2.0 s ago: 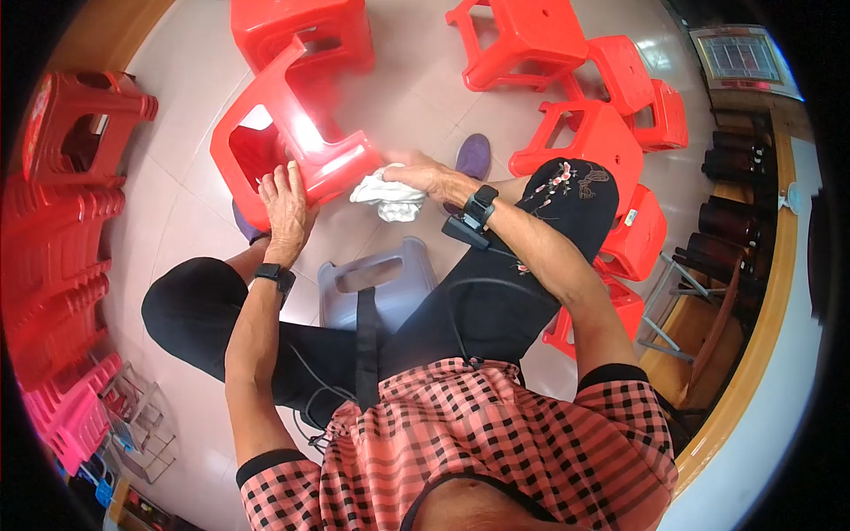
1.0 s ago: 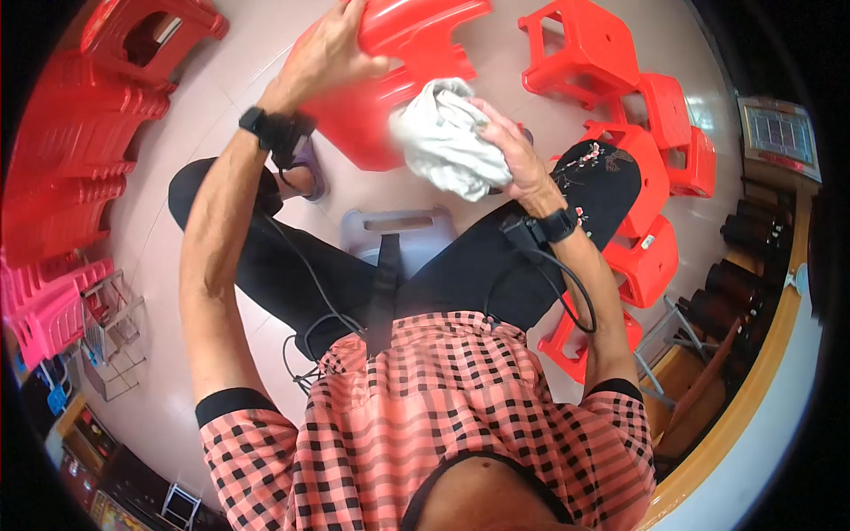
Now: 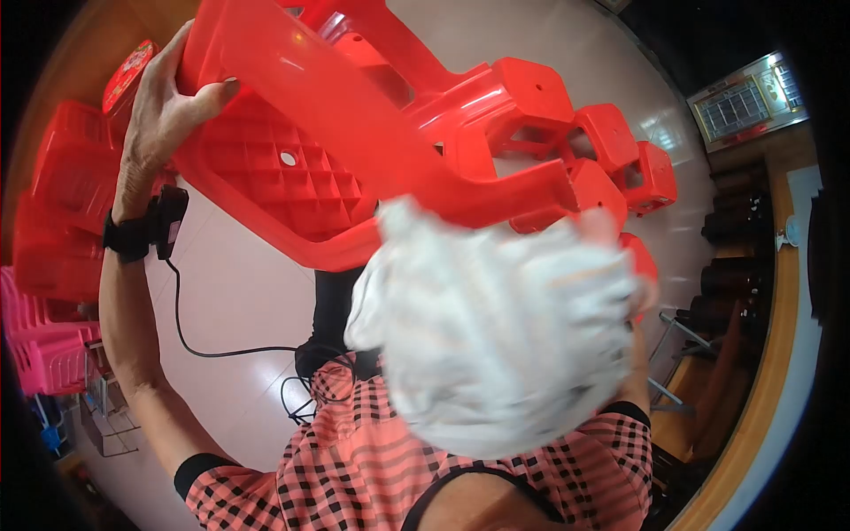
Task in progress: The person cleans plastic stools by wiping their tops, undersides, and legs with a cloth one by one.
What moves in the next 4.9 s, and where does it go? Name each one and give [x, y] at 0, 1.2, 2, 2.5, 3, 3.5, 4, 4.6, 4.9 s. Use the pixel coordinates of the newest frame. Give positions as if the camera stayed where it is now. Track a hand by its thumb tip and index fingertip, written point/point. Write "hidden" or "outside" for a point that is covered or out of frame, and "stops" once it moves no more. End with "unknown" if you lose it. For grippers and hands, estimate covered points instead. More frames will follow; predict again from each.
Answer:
white cleaning cloth: [491, 325] [450, 134] [363, 140] [260, 158] [432, 100] [444, 194] [398, 209] [332, 233] [413, 164]
red plastic stool: [339, 139] [371, 111] [327, 128] [352, 138] [360, 152] [369, 153] [344, 156] [362, 167] [363, 156]
left hand: [231, 83]/[213, 19] [286, 92]/[289, 5] [262, 113]/[271, 24] [274, 127]/[265, 26] [269, 128]/[269, 35] [293, 121]/[289, 18] [298, 123]/[286, 22] [284, 127]/[271, 30] [297, 128]/[294, 25]
right hand: [608, 297]/[541, 258] [496, 165]/[491, 139] [332, 93]/[346, 86] [280, 99]/[263, 103] [462, 115]/[453, 99] [410, 177]/[410, 171] [400, 193]/[403, 176] [363, 258]/[348, 244] [417, 175]/[416, 165]

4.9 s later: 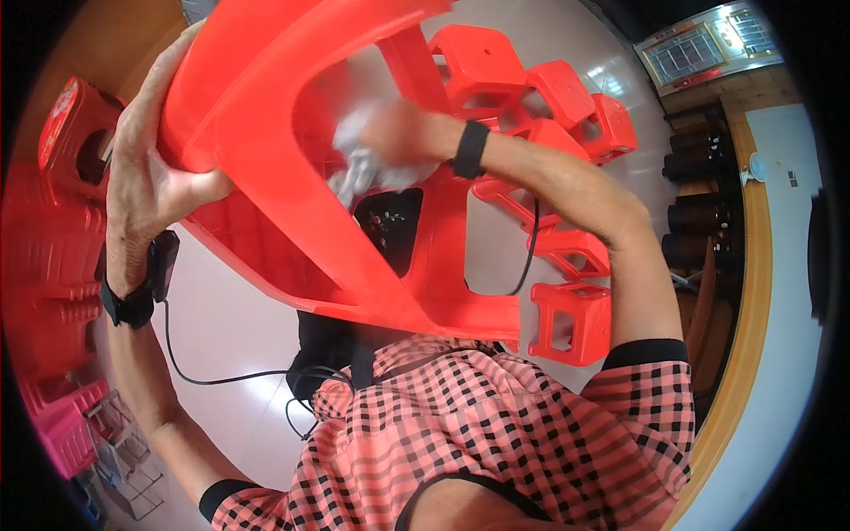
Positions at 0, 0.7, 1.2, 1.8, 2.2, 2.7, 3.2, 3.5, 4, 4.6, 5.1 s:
white cleaning cloth: [369, 159] [446, 247] [234, 185] [283, 104] outside [470, 180] [453, 153] [515, 122] [545, 161] [500, 236] [521, 284]
red plastic stool: [319, 179] [313, 164] [318, 163] [311, 157] [313, 148] [277, 90] [411, 21] [463, 33] [469, 86] [490, 180] [497, 222]
left hand: [231, 160]/[207, 29] [215, 157]/[194, 33] [209, 156]/[195, 36] [201, 139]/[192, 31] [201, 120]/[189, 30] [143, 96]/[145, 70] [285, 24]/[298, 16] [339, 34]/[348, 31] [351, 71]/[360, 76] [337, 91]/[343, 104] [319, 110]/[324, 123]
right hand: [376, 172]/[372, 160] [415, 235]/[400, 236] [307, 201]/[296, 183] [306, 114]/[297, 109] [452, 32]/[445, 19] [482, 174]/[475, 172] [480, 133]/[474, 109] [553, 95]/[543, 84] [548, 100]/[533, 86] [486, 194]/[491, 210] [527, 240]/[516, 250]

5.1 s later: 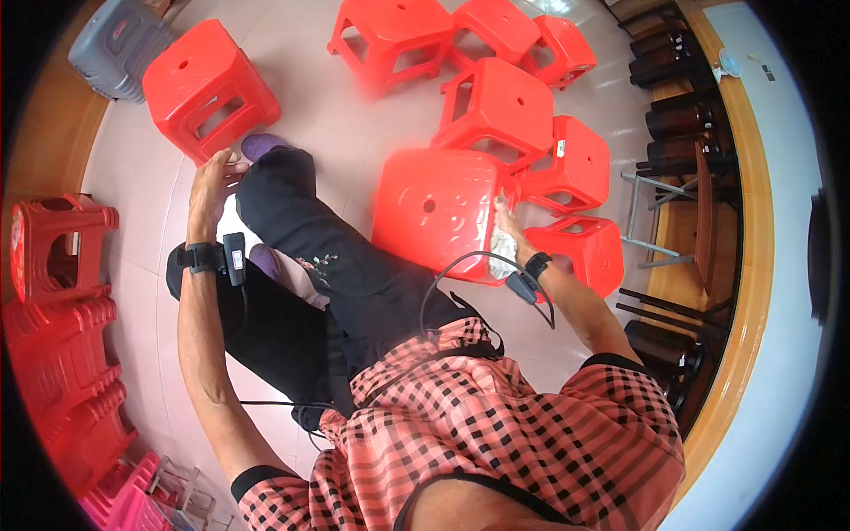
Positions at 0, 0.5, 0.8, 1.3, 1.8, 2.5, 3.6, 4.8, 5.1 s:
white cleaning cloth: [503, 247] [538, 254] [527, 185] [237, 118] [262, 143] [264, 130] [283, 157] [250, 142] [239, 122]
red plastic stool: [441, 212] [464, 240] stops
red plastic stool: [206, 90] [206, 90] [206, 90] [206, 90] [206, 90] [204, 127] [228, 208] [167, 191] [145, 188]
red plastic stool: hidden hidden hidden hidden hidden hidden hidden [258, 231] [239, 212]
left hand: [225, 148]/[238, 156] [217, 165]/[230, 171] [208, 173]/[220, 178] [188, 146]/[201, 149] [192, 93]/[205, 114] [199, 179]/[213, 171] [202, 261]/[219, 265] [131, 244]/[144, 243] [102, 258]/[110, 248]
right hand: [497, 199]/[488, 211] [544, 232]/[557, 237] [535, 157]/[539, 161] [251, 73]/[253, 81] [254, 148]/[253, 127] [251, 119]/[256, 104] [233, 148]/[259, 142] [195, 128]/[202, 133] [186, 115]/[192, 108]

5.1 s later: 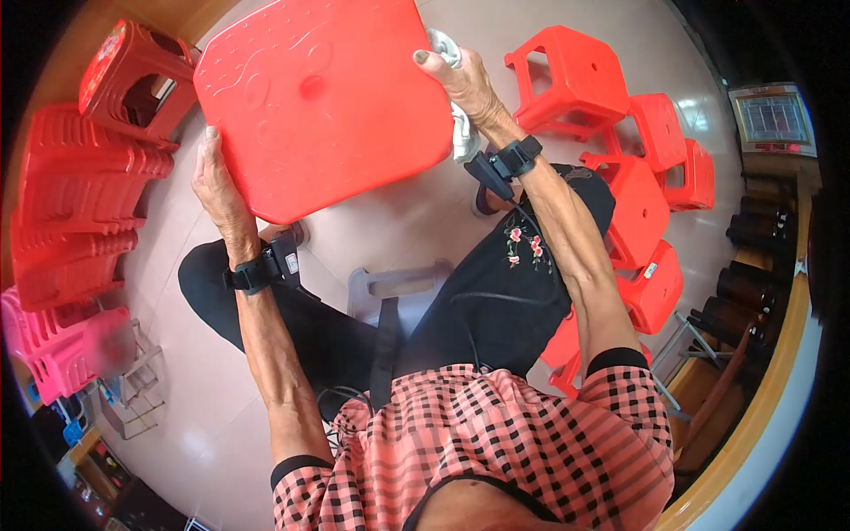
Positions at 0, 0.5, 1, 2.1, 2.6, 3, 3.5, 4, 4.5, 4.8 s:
white cleaning cloth: [458, 104] [468, 120] [494, 201] [382, 173] [423, 109] [394, 197] [468, 146] [430, 244] [423, 135] [326, 109]
red plastic stool: [323, 100] [329, 118] [389, 178] [414, 163] [401, 174] [414, 158] [410, 154] [370, 187] [363, 183] [363, 184]
red plastic stool: [369, 165] [357, 115] [347, 67] stops
left hand: [212, 134]/[223, 127] [233, 137]/[249, 128] [305, 176]/[315, 180] [351, 185]/[360, 188] [350, 181]/[361, 191] [347, 182]/[362, 179] [373, 173]/[374, 181] [353, 170]/[328, 150] stops
right hand: [416, 60]/[408, 51] [423, 83]/[430, 49] [460, 152]/[456, 149] [384, 218]/[371, 196] [382, 120]/[387, 101] [407, 238]/[398, 219] [465, 139]/[483, 133] [420, 229]/[428, 217] [404, 133]/[406, 136] [323, 124]/[320, 121]

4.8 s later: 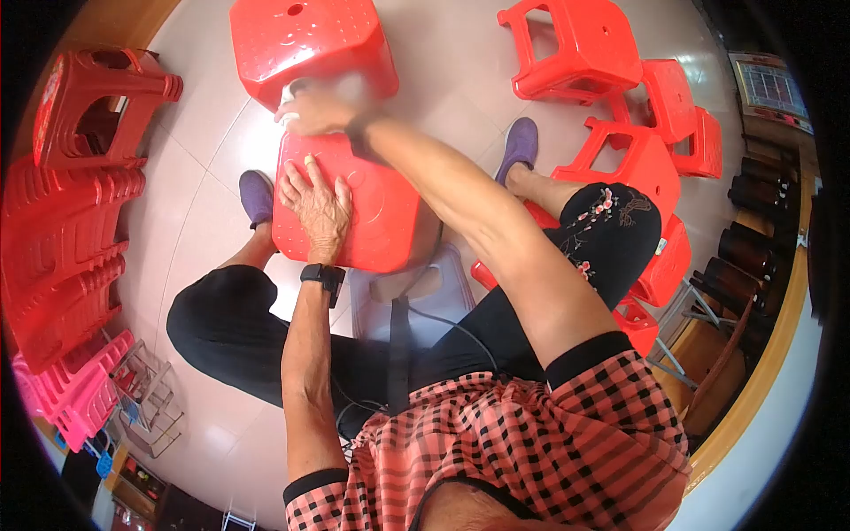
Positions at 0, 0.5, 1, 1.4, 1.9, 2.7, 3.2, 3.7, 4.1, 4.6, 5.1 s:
white cleaning cloth: [292, 104] [386, 114] [440, 136] [444, 150] [421, 221] [382, 233] [457, 142] [454, 168] [410, 150] [490, 123] [496, 165]
red plastic stool: [348, 199] [355, 190] [357, 186] [354, 193] [353, 192] [355, 179] [372, 181] [377, 220] [385, 243] [428, 243] [418, 245]
left hand: [340, 179]/[307, 155] [341, 178]/[310, 155] [342, 176]/[310, 153] [340, 175]/[310, 154] [340, 174]/[309, 152] [327, 167]/[298, 150] [289, 169]/[304, 176] [430, 226]/[431, 208] [444, 275]/[429, 263] [461, 303]/[456, 284] [458, 302]/[449, 293]
right hand: [291, 123]/[288, 118] [398, 119]/[391, 109] [425, 155]/[426, 140] [425, 170]/[430, 153] [414, 193]/[410, 193] [385, 245]/[379, 226] [437, 173]/[442, 148] [453, 202]/[454, 171] [438, 148]/[426, 128] [488, 157]/[487, 127] [475, 203]/[467, 164]

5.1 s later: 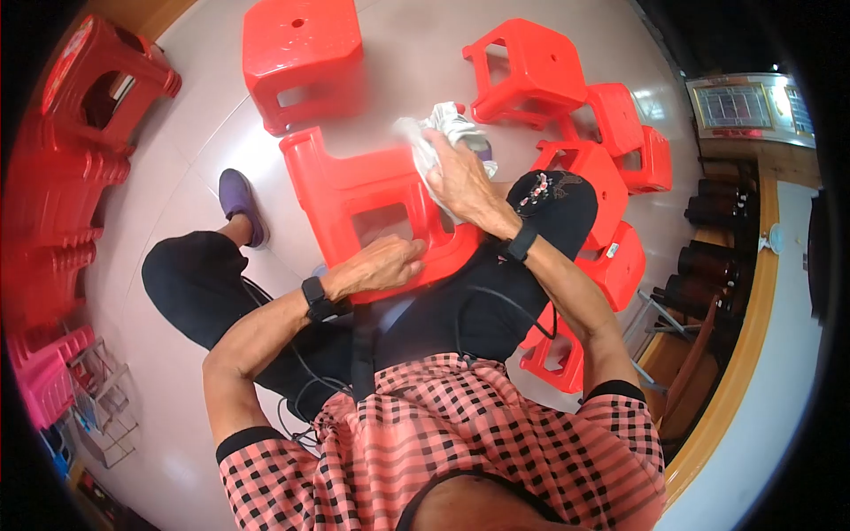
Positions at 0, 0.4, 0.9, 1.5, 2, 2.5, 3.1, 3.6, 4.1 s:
white cleaning cloth: [449, 139] [310, 171] [334, 119] [441, 157] [391, 176] [382, 185] [417, 161] [389, 147] [417, 131]
red plastic stool: [382, 212] [399, 199] [406, 211] [387, 190] [355, 183] [354, 175] [374, 146] [339, 152] [357, 185]
left hand: [418, 266]/[409, 259] [416, 274]/[422, 259] [421, 267]/[410, 261] [409, 243]/[405, 236] [392, 216]/[385, 216] [376, 204]/[369, 203] [312, 155]/[326, 161] [374, 184]/[373, 183] [409, 247]/[387, 232]
right hand: [432, 170]/[426, 138] [304, 247]/[273, 225] [357, 120]/[341, 110] [475, 163]/[466, 147] [401, 200]/[385, 180] [391, 182]/[371, 155] [419, 146]/[410, 136] [370, 186]/[365, 169] [389, 148]/[381, 123]

